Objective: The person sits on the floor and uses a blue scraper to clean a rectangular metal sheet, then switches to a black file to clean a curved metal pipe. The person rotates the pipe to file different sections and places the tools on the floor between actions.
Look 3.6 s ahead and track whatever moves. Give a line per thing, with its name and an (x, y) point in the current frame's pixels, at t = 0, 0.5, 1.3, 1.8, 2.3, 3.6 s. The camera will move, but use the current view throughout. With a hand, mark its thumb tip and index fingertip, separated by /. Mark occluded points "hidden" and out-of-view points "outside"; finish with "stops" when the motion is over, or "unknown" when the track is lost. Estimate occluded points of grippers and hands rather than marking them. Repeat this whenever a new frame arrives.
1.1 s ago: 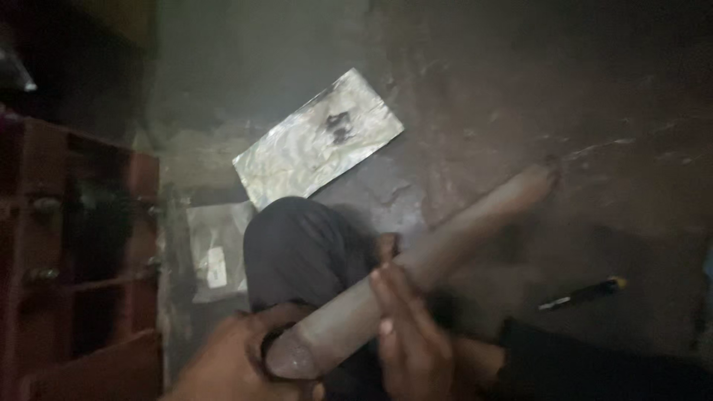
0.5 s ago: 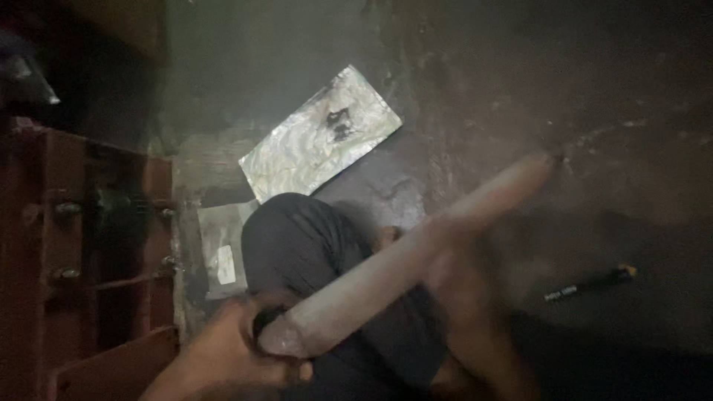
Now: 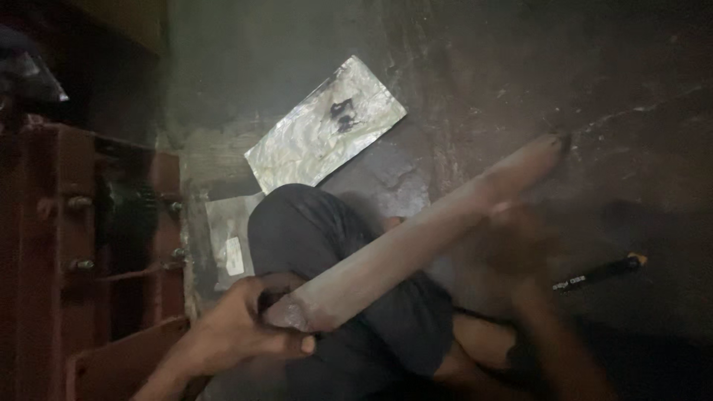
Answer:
curved metal pipe: (401, 247) (404, 243) (392, 239) (400, 233) (407, 213) (390, 237)
left hand: (312, 353)/(321, 306) (307, 324)/(316, 300) (310, 273)/(327, 291) (316, 264)/(329, 287) (318, 267)/(330, 284) (336, 269)/(350, 275)
right hand: (417, 227)/(412, 195) (362, 282)/(354, 245) (368, 265)/(361, 227) (372, 257)/(367, 216) (365, 264)/(354, 222) (373, 298)/(360, 249)

